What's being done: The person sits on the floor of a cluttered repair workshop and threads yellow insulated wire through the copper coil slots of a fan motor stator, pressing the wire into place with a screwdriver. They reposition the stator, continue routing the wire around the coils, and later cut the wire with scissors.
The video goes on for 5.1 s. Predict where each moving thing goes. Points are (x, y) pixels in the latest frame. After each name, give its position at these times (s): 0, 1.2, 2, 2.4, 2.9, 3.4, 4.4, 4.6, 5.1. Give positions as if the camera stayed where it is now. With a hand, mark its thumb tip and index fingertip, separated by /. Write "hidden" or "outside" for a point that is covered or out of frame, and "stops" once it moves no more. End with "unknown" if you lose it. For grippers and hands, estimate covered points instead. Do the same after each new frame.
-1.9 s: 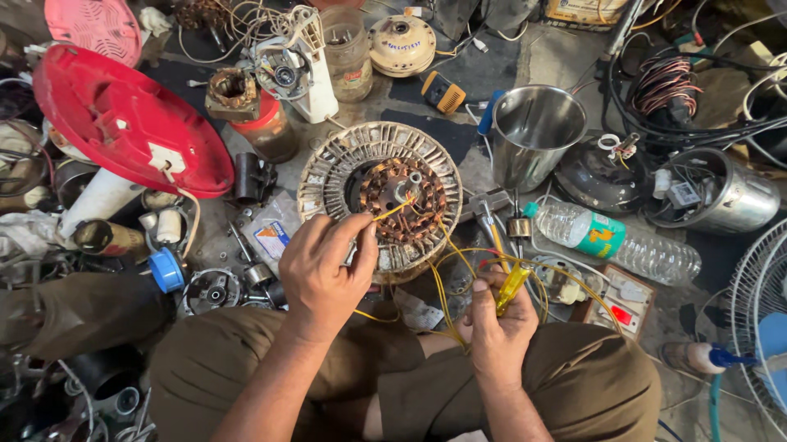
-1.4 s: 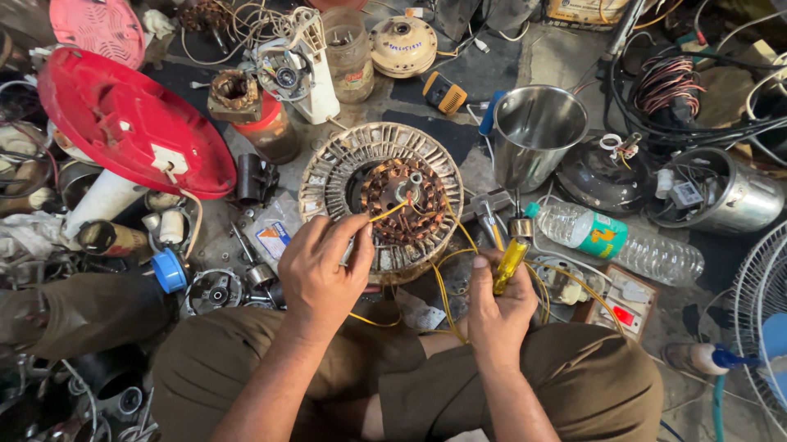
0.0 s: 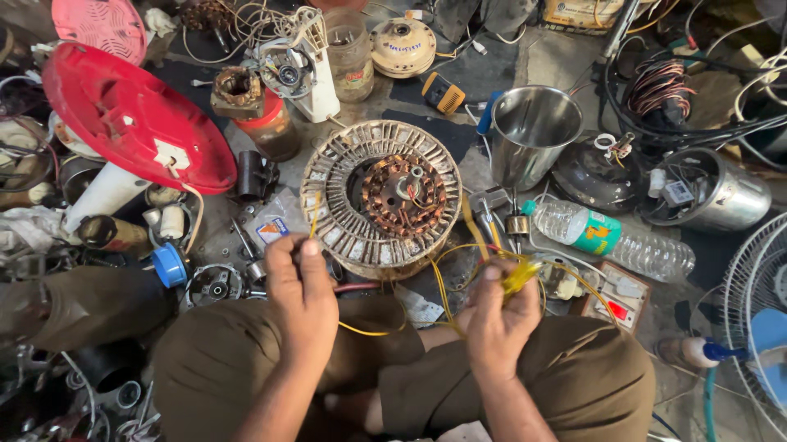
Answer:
yellow insulated wire strands: (312, 236) (279, 198) (297, 215) (298, 214) (300, 210) (300, 210) (324, 169) stops
yellow-handled screwdriver: (518, 276) (471, 272) (415, 294) (404, 288) (418, 277) (404, 275) (410, 262) (409, 261) (410, 251)
left hand: (310, 245)/(312, 242) (276, 188)/(286, 197) (290, 196)/(304, 200) (291, 195)/(304, 195) (294, 192)/(305, 193) (294, 189)/(304, 190) (324, 169)/(333, 172) stops
right hand: (492, 270)/(491, 266) (462, 260)/(441, 265) (398, 287)/(407, 257) (393, 284)/(400, 268) (410, 276)/(412, 259) (391, 274)/(392, 259) (412, 271)/(414, 251) (410, 271)/(414, 252) (428, 251)/(415, 240)

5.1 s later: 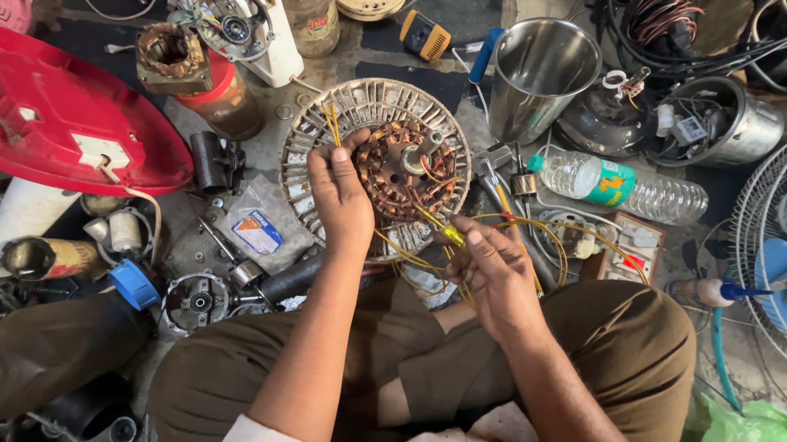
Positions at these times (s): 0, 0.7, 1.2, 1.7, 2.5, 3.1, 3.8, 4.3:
copper-wound fan motor stator: (405, 169) (404, 172) (401, 171) (385, 163) (382, 169) (363, 168) (344, 158) (347, 157)
yellow insulated wire strands: (338, 146) (338, 150) (321, 151) (300, 142) (301, 150) (277, 167) (265, 156) (268, 155)
yellow-handled screwdriver: (453, 235) (464, 215) (463, 240) (438, 245) (452, 258) (473, 223) (456, 204) (461, 201)
left hand: (340, 150)/(347, 152) (339, 154)/(348, 153) (321, 157)/(332, 159) (299, 147)/(312, 149) (301, 158)/(311, 160) (274, 172)/(292, 170) (262, 162)/(279, 165) (265, 161)/(282, 164)
right hand: (477, 234)/(455, 221) (489, 191)/(463, 205) (434, 233)/(430, 226) (404, 242)/(402, 218) (475, 218)/(453, 216) (474, 218)/(476, 221) (476, 192)/(471, 193) (483, 184)/(464, 189)

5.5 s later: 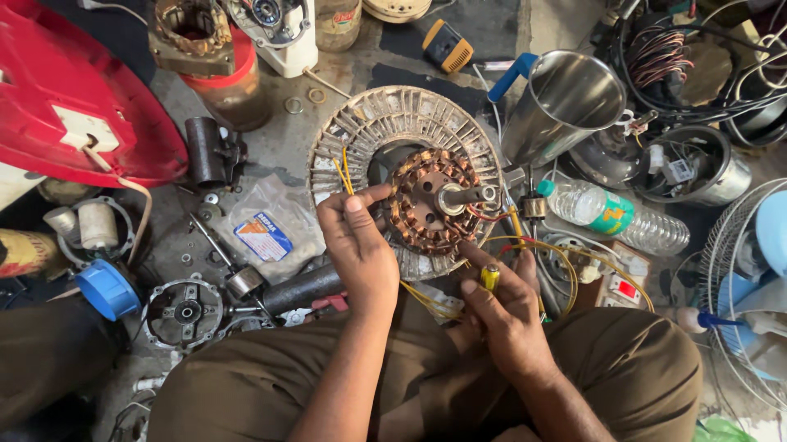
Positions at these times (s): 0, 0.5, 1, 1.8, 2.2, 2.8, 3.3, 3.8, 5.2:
yellow insulated wire strands: (350, 192) (356, 195) (382, 250) (348, 305) (346, 289) (350, 266) (364, 282) (377, 325) (324, 171)
yellow-handled screwdriver: (489, 277) (460, 298) (504, 300) (663, 351) hidden hidden hidden hidden (598, 119)
left hand: (353, 199)/(360, 197) (359, 206)/(365, 203) (387, 261)/(386, 255) (367, 325)/(349, 315) (364, 303)/(349, 297) (358, 276)/(354, 264) (372, 285)/(367, 272) (385, 323)/(378, 308) (327, 175)/(282, 154)
right hand: (467, 285)/(464, 249) (445, 305)/(456, 257) (493, 311)/(491, 268) (646, 342)/(645, 321) (672, 358)/(659, 339) (657, 358)/(653, 330) (650, 375)/(656, 371) (671, 388)/(672, 365) (564, 122)/(599, 88)

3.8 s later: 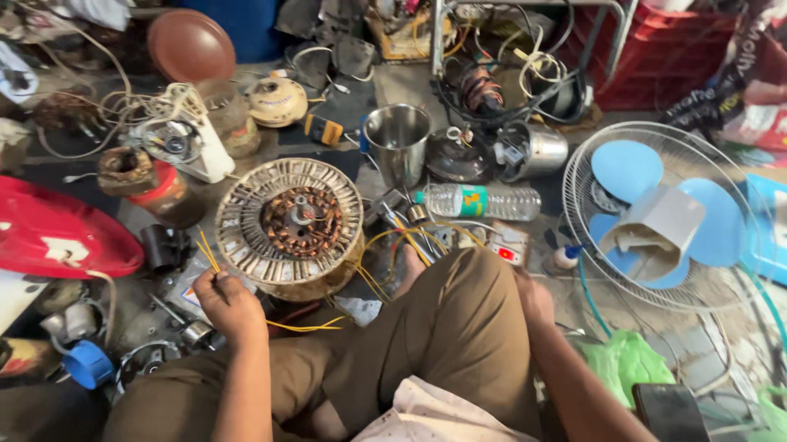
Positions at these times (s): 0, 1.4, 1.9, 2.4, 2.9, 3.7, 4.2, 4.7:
yellow insulated wire strands: (216, 268) (183, 196) (196, 179) (179, 225) (236, 277) (266, 292) stops
yellow-handled screwdriver: hidden (391, 123) (299, 44) (299, 104) (396, 224) (364, 239) (351, 224) (344, 216)
steel mixer jar with blue handle: (397, 142) (386, 118) (285, 32) (271, 106) (298, 119) stops
left hand: (219, 263)/(217, 258) (186, 198)/(153, 192) (201, 183)/(182, 175) (212, 182)/(202, 173) (316, 210)/(312, 205) (317, 216)/(311, 213) stops
right hand: (493, 278)/(497, 264) (371, 133)/(386, 106) (285, 56)/(289, 44) (290, 114)/(285, 94) (394, 191)/(389, 189) (351, 240)/(346, 239) (338, 223)/(329, 199) (332, 214)/(327, 207)

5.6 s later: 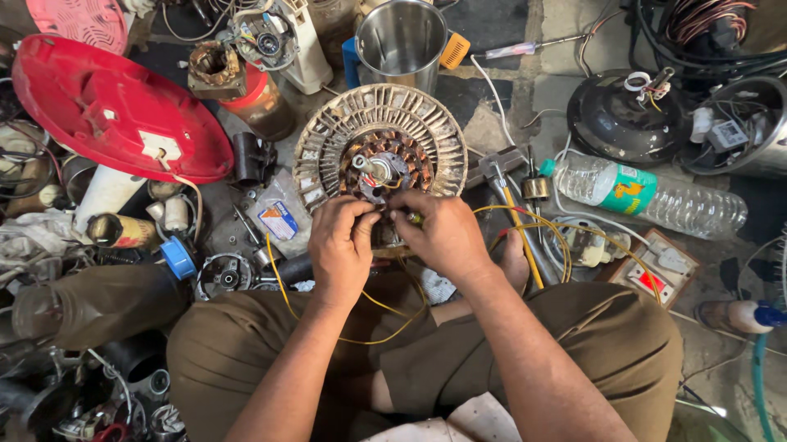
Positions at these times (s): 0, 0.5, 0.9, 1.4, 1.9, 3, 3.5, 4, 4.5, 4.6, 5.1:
yellow-handled screwdriver: (414, 219) (396, 283) (392, 280) (395, 278) (404, 272) (444, 236) (441, 226) (443, 226) (418, 227) (406, 226) (403, 222)
right hand: (397, 217)/(394, 204) (383, 281)/(400, 222) (378, 284)/(397, 214) (378, 275)/(392, 217) (396, 254)/(398, 222) (464, 225)/(455, 207) (463, 222)/(453, 203) (465, 221)/(455, 204) (396, 223)/(403, 205) (384, 221)/(393, 204) (386, 214)/(391, 202)

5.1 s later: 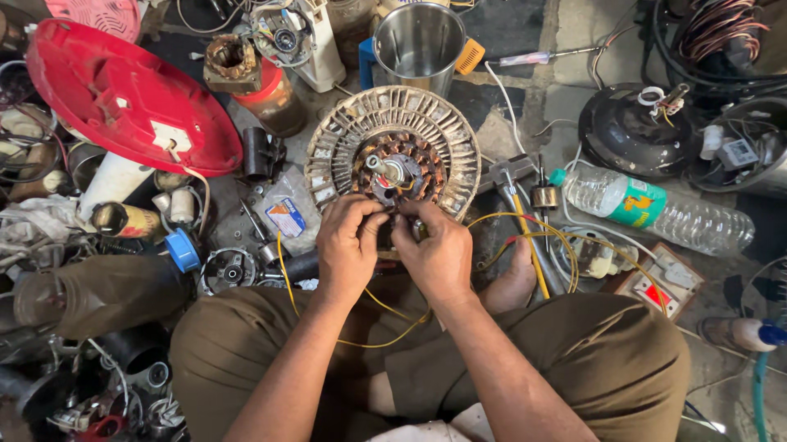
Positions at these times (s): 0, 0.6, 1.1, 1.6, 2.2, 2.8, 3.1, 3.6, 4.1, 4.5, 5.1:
copper-wound fan motor stator: (397, 176) (402, 181) (407, 180) (407, 180) (401, 178) (400, 180) (400, 178) (398, 179) (401, 194) (378, 197) (367, 181)
yellow insulated wire strands: (293, 301) (284, 313) (425, 355) (429, 350) (427, 352) (426, 355) (426, 352) (423, 351) (401, 319) (396, 321) (386, 304)
yellow-handled screwdriver: (417, 227) (524, 235) (491, 227) (470, 230) (451, 232) (448, 231) (449, 230) (471, 241) (449, 334) (459, 318) hidden
left hand: (381, 214)/(376, 208) (408, 228)/(393, 211) (411, 221)/(402, 213) (405, 219)/(398, 212) (391, 220)/(387, 214) (399, 223)/(390, 213) (394, 221)/(388, 207) (392, 219)/(387, 209) (402, 231)/(391, 220) (384, 228)/(380, 217) (369, 217)/(364, 185)
right hand: (400, 218)/(406, 207) (566, 205)/(546, 193) (509, 213)/(514, 204) (484, 219)/(487, 208) (468, 228)/(463, 218) (462, 231)/(460, 222) (458, 229)/(456, 220) (492, 230)/(487, 224) (451, 336)/(447, 299) (450, 307)/(447, 267) (427, 312)/(424, 288)

